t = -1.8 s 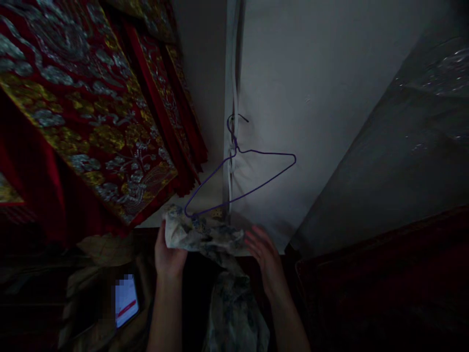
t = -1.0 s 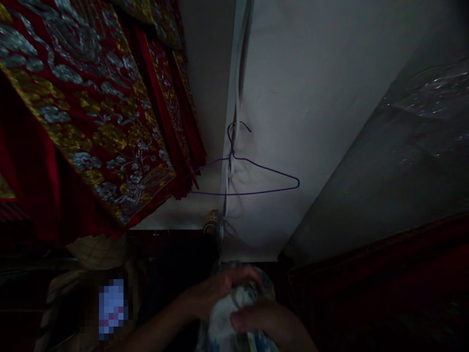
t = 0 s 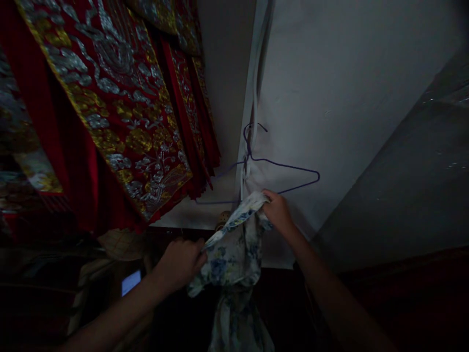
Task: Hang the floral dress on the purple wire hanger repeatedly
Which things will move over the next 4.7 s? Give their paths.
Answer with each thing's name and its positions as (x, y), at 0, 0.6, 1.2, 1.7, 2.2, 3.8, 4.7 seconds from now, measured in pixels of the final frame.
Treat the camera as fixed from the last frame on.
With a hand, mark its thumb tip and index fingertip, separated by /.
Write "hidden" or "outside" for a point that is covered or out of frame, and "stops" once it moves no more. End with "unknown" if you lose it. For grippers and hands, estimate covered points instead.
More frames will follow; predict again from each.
white and blue floral dress: (234, 269) (243, 271) (255, 252) (248, 249) (244, 263) (240, 243) (249, 253)
purple wire hanger: (253, 176) (265, 180) (252, 169) (245, 161) (197, 183) (255, 172) (255, 172)
left hand: (204, 251)/(201, 254) (218, 191)/(228, 176) (204, 171)/(203, 168) (202, 172)/(204, 170) (210, 176)/(205, 183) (233, 266)/(237, 271) (242, 258)/(247, 263)
right hand: (264, 204)/(262, 205) (279, 226)/(272, 218) (326, 193)/(323, 197) unknown

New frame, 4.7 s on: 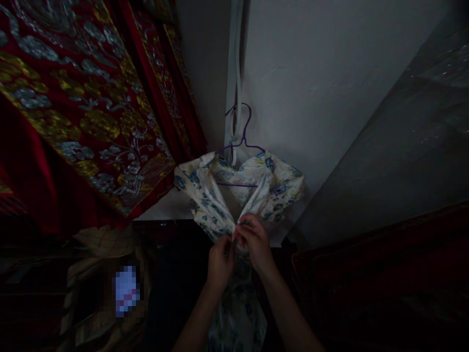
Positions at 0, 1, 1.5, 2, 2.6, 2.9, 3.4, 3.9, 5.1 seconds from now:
white and blue floral dress: (238, 240) (238, 241) (236, 269) (244, 285) (226, 306) (222, 266) (229, 272) (232, 259) (249, 250)
left hand: (233, 245)/(237, 249) (167, 163)/(167, 164) (214, 232)/(212, 232) (274, 284)/(280, 264) (221, 272)/(209, 283) (216, 258)/(213, 253) (203, 254)/(198, 257) unknown
right hand: (238, 223)/(242, 221) (241, 212)/(245, 216) (248, 241)/(251, 225) (272, 223)/(252, 242) (249, 273)/(245, 272) (237, 187)/(238, 176) (265, 200)/(259, 192) (266, 198)/(264, 197) unknown

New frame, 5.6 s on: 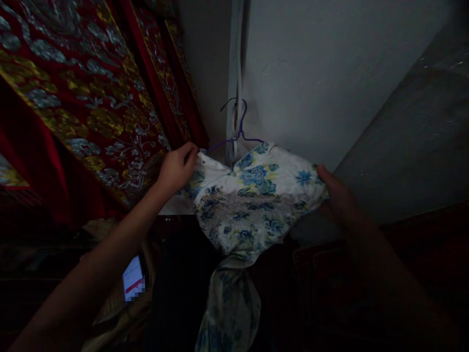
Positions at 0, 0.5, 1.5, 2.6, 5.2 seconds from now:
white and blue floral dress: (242, 235) (247, 250) (232, 233) (219, 237) (233, 241)
purple wire hanger: (239, 147) (215, 160) (227, 124) (228, 154) (228, 154)
left hand: (197, 152)/(201, 158) (232, 162)/(224, 167) (178, 193)/(195, 194) (212, 255)/(211, 249) (175, 176)/(178, 180)
right hand: (318, 161)/(314, 173) (331, 257)/(299, 236) (305, 134)/(303, 139) (232, 235)/(229, 235) (243, 222)/(246, 238)

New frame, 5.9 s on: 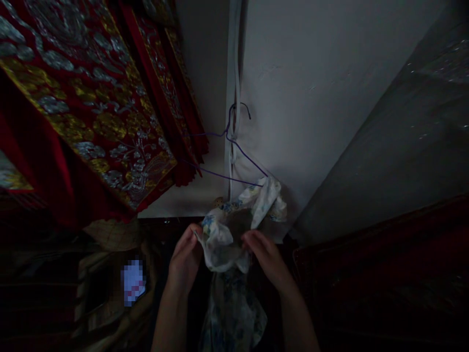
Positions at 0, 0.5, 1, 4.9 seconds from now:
white and blue floral dress: (234, 264) (233, 288) (235, 272) (219, 266)
purple wire hanger: (226, 154) (226, 154) (226, 154) (242, 196)
left hand: (199, 234)/(201, 241) (225, 231)/(238, 220) (209, 242)/(207, 239) unknown
right hand: (244, 238)/(241, 247) (233, 242)/(230, 241) (256, 220)/(246, 216) (255, 213)/(260, 187)

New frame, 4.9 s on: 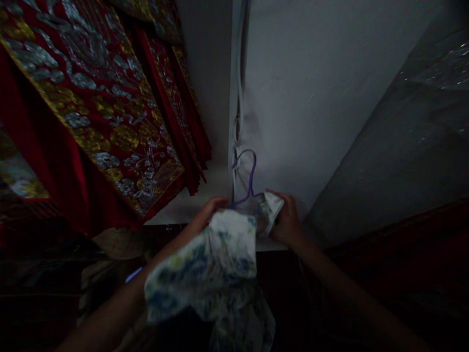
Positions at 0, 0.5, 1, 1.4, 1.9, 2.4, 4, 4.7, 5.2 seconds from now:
white and blue floral dress: (227, 274) (229, 226) (236, 243) (232, 248) (237, 241) (240, 241) (243, 251) (240, 273) (255, 265)
purple wire hanger: (248, 201) (241, 154) (246, 163) stops
right hand: (260, 219)/(265, 192) (265, 186)/(270, 154) (250, 245)/(246, 255) (236, 248)/(235, 255) (241, 258)/(242, 271) (258, 189)/(257, 199) (268, 237)/(274, 253) (236, 250)/(240, 263) (275, 235)/(261, 245)

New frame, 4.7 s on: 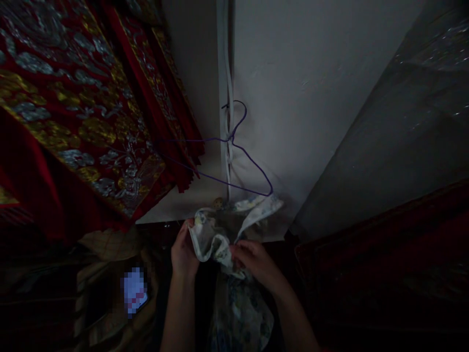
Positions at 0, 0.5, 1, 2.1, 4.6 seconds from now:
white and blue floral dress: (234, 269) (248, 261) (238, 279) (237, 248) (235, 243)
purple wire hanger: (226, 158) (226, 158) (226, 158) (226, 158) (181, 172)
left hand: (189, 227)/(192, 230) (264, 285)/(269, 271) (218, 225)/(245, 231) (201, 228)/(198, 234) (194, 164)/(198, 155)
right hand: (230, 246)/(235, 258) (268, 229)/(255, 239) (248, 215)/(225, 237) unknown

